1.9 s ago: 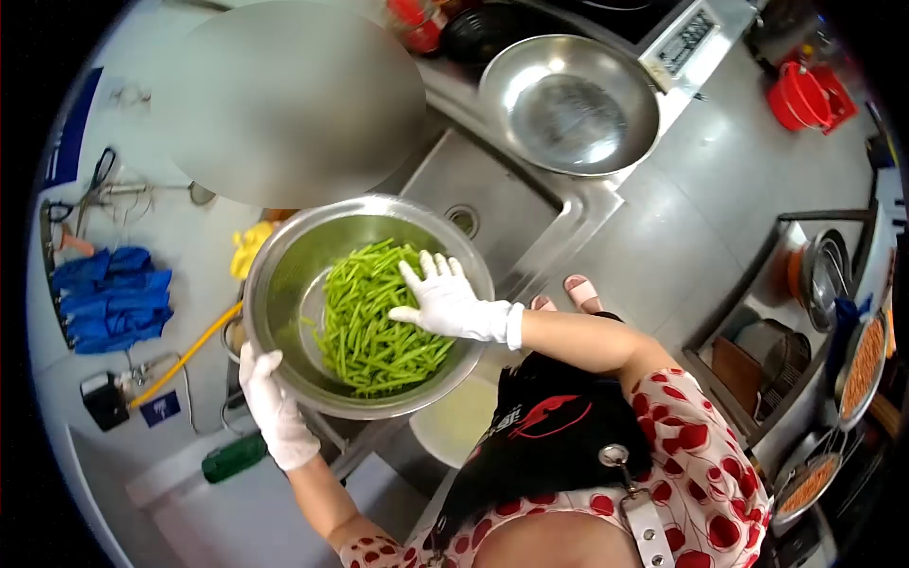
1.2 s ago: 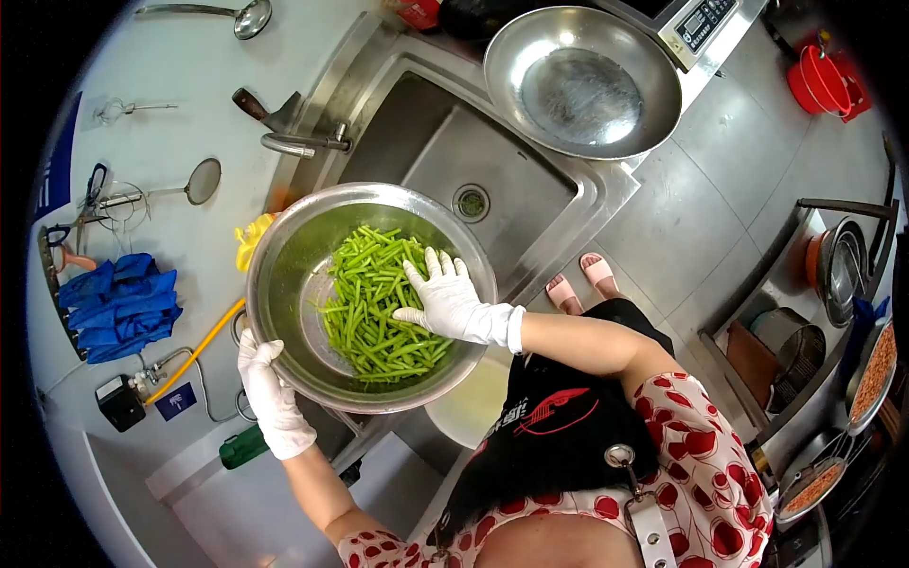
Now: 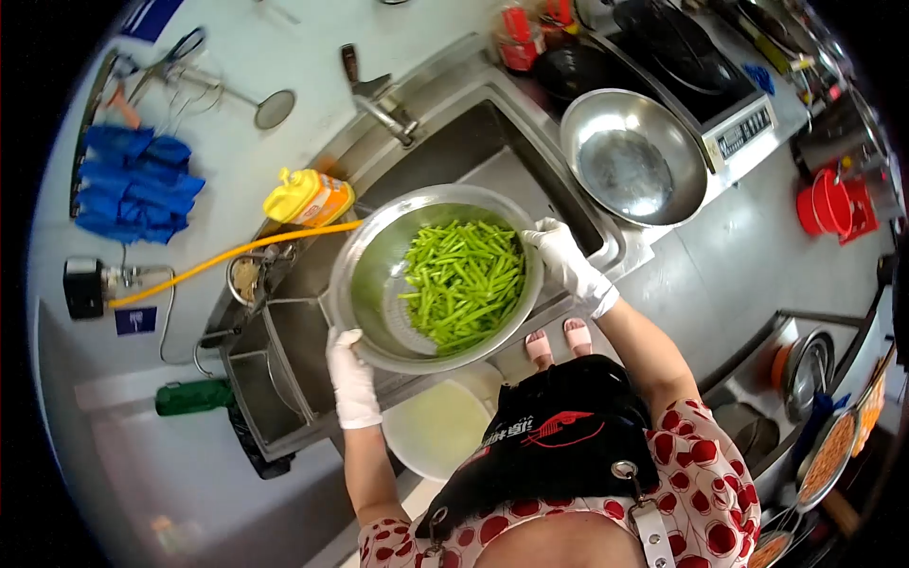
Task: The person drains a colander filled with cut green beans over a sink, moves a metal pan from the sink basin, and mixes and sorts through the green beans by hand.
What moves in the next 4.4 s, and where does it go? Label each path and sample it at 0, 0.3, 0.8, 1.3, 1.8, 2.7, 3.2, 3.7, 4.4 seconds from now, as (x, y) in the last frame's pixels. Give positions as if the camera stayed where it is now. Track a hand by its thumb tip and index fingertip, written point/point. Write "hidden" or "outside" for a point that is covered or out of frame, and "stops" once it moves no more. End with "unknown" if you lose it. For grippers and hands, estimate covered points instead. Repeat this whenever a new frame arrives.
round steel colander: (436, 278) (417, 297) (441, 270) (451, 253) (469, 256) (389, 287) (392, 275) (394, 275) (409, 280)
pile of cut green beans: (462, 283) (437, 293) (438, 290) (450, 262) (476, 250) (410, 287) (414, 277) (417, 277) (434, 278)
left hand: (354, 333)/(348, 315) (376, 357)/(385, 350) (363, 341)/(370, 333) (360, 311)/(365, 311) (377, 307)/(378, 301) (238, 274)/(247, 268) (240, 252)/(247, 250) (250, 248)/(259, 245) (282, 287)/(288, 283)
right hand: (521, 232)/(523, 236) (467, 263)/(473, 259) (542, 218)/(545, 226) (562, 211)/(563, 219) (567, 225)/(570, 234) (477, 316)/(477, 311) (481, 309)/(478, 305) (481, 309)/(478, 305) (511, 283)/(504, 276)

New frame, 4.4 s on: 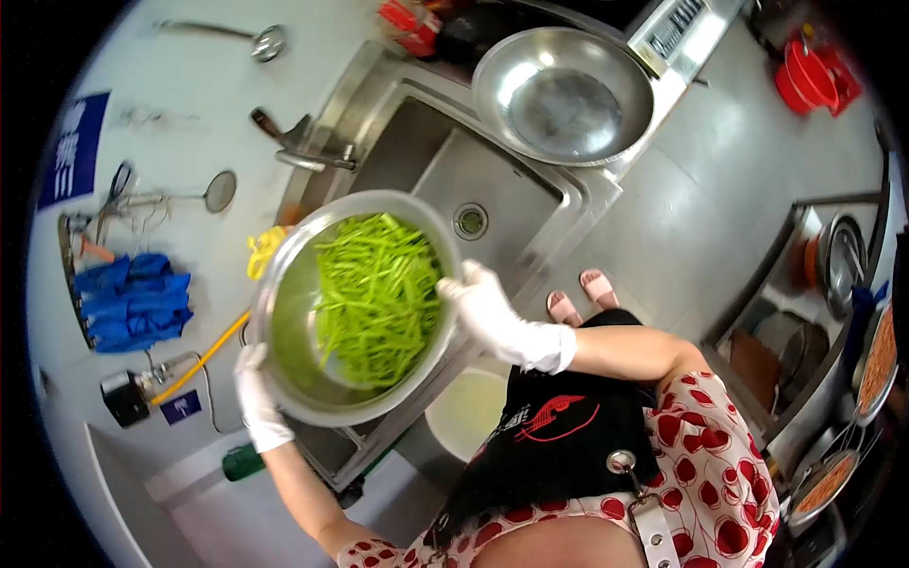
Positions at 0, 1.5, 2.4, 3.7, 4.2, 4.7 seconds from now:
round steel colander: (357, 308) (338, 307) (333, 291) (335, 292) (338, 293) (369, 303)
pile of cut green beans: (378, 298) (346, 316) (348, 295) (356, 292) (362, 297) (385, 306)
left hand: (264, 347)/(269, 341) (285, 375)/(283, 378) (268, 371)/(264, 378) (250, 384)/(244, 384) (257, 366)/(250, 362) (304, 363)/(306, 355)
right hand: (440, 282)/(437, 276) (436, 263)/(438, 264) (441, 257)/(441, 258) (436, 260)/(436, 262) (443, 259)/(442, 260) (442, 248)/(442, 244)

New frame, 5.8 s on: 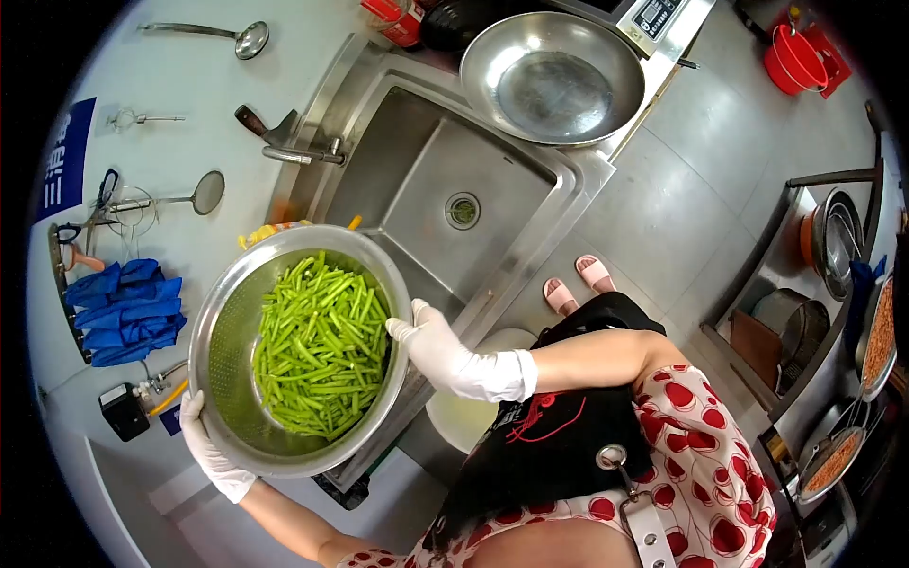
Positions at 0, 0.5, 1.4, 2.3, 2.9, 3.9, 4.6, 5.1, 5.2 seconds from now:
round steel colander: (300, 349) (296, 350) (451, 199) (542, 79) (542, 80) (542, 80) (537, 75) stops
pile of cut green beans: (321, 345) (317, 346) (451, 191) (548, 62) (549, 90) (512, 53) (529, 65) (535, 69) (525, 65)
left hand: (196, 393)/(201, 375) (190, 388)/(197, 372) (358, 281)/(360, 269) (463, 114)/(462, 117) (428, 155)/(409, 152) (369, 219)/(369, 215) (497, 134)/(483, 126) stops
right hand: (387, 320)/(388, 316) (384, 332)/(379, 323) (560, 151)/(563, 154) (649, 45)/(652, 38) (509, 59)/(502, 48) (415, 143)/(412, 141) (511, 124)/(500, 100) (496, 100)/(483, 77) (496, 114)/(475, 91)

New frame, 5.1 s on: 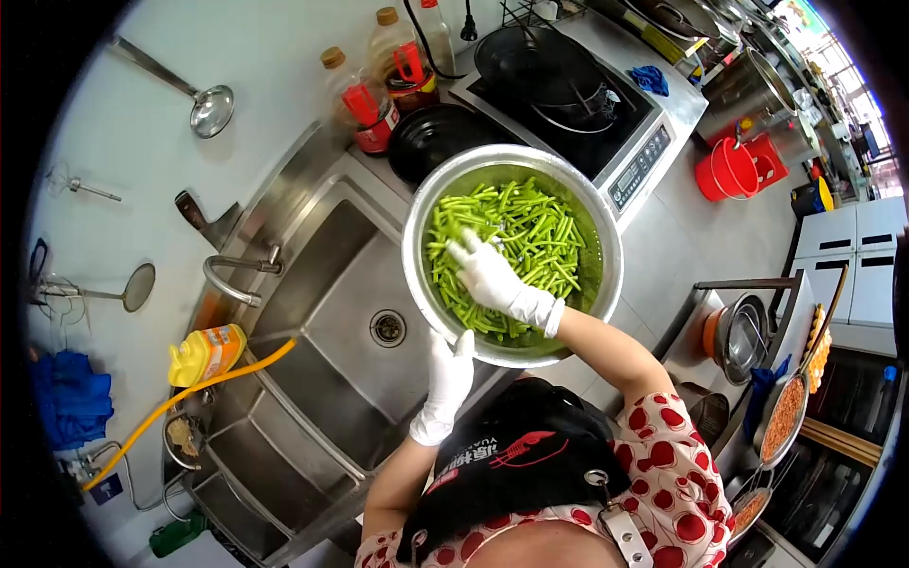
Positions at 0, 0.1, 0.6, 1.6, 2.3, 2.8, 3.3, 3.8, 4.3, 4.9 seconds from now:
left hand: (469, 332)/(452, 311) (470, 331)/(451, 310) (469, 333)/(449, 308) (471, 333)/(451, 308) (291, 367)/(272, 348) (431, 325)/(414, 303) (455, 323)/(440, 304) (351, 327)/(353, 316) (447, 321)/(439, 310) (450, 317)/(439, 305)
right hand: (464, 272)/(455, 242) (465, 295)/(447, 264) (542, 310)/(545, 296) (496, 216)/(500, 217) (385, 337)/(379, 328) (545, 289)/(544, 274) (493, 289)/(473, 256) (532, 206)/(527, 202) (508, 286)/(498, 278) (519, 322)/(510, 309)

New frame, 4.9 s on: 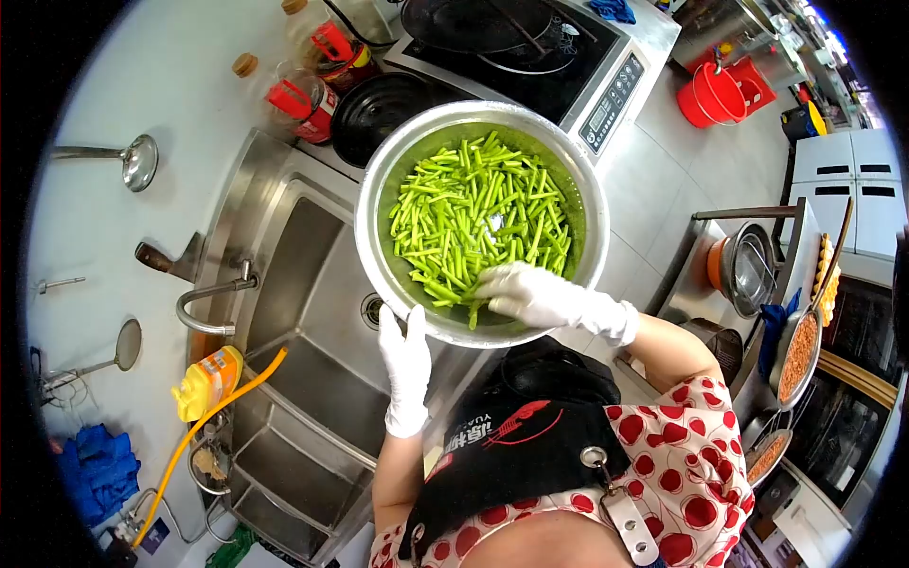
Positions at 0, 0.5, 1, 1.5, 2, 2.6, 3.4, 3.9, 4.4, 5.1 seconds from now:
left hand: (418, 308)/(406, 295) (418, 308)/(406, 295) (416, 308)/(405, 294) (248, 399)/(238, 387) (416, 303)/(403, 292) (416, 304)/(408, 293) (417, 304)/(406, 293) (418, 305)/(406, 291) (393, 282)/(365, 262) (350, 258)/(324, 239)
right hand: (495, 300)/(483, 286) (467, 189)/(468, 191) (460, 180)/(459, 177) (389, 341)/(382, 332) (438, 289)/(414, 266) (494, 226)/(478, 206) (443, 242)/(440, 232) (435, 242)/(438, 238) (457, 222)/(458, 223) (494, 273)/(480, 274)

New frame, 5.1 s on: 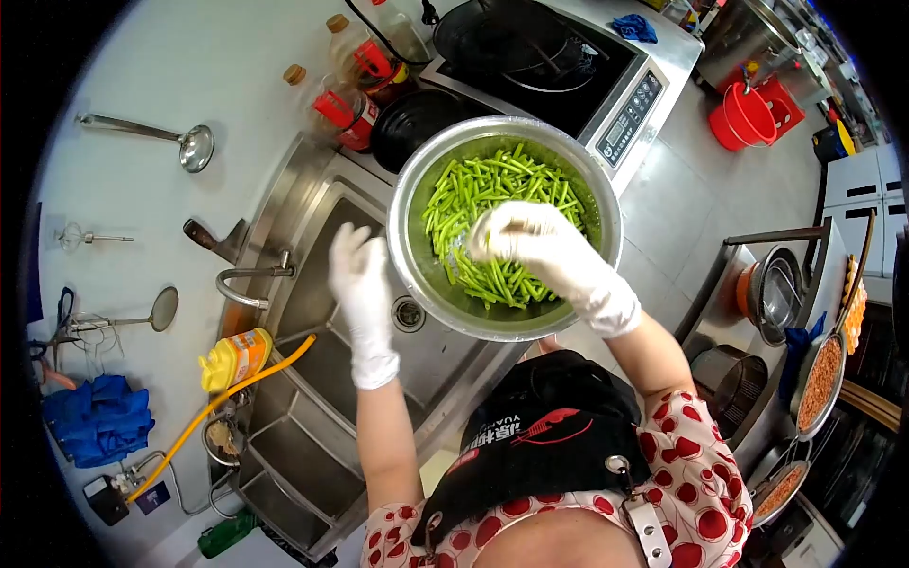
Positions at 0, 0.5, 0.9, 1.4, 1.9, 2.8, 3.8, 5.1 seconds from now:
left hand: (376, 242)/(356, 226) (346, 293)/(334, 279) (437, 297)/(417, 275) (437, 297)/(416, 274) (423, 289)/(388, 269) (488, 267)/(481, 245) (308, 288)/(309, 273) (441, 252)/(421, 221)
right hand: (489, 252)/(479, 254) (447, 340)/(444, 329) (557, 247)/(570, 236) (467, 211)/(470, 205) (480, 211)/(483, 208) (505, 248)/(510, 249) (423, 342)/(414, 333) (453, 209)/(448, 214)

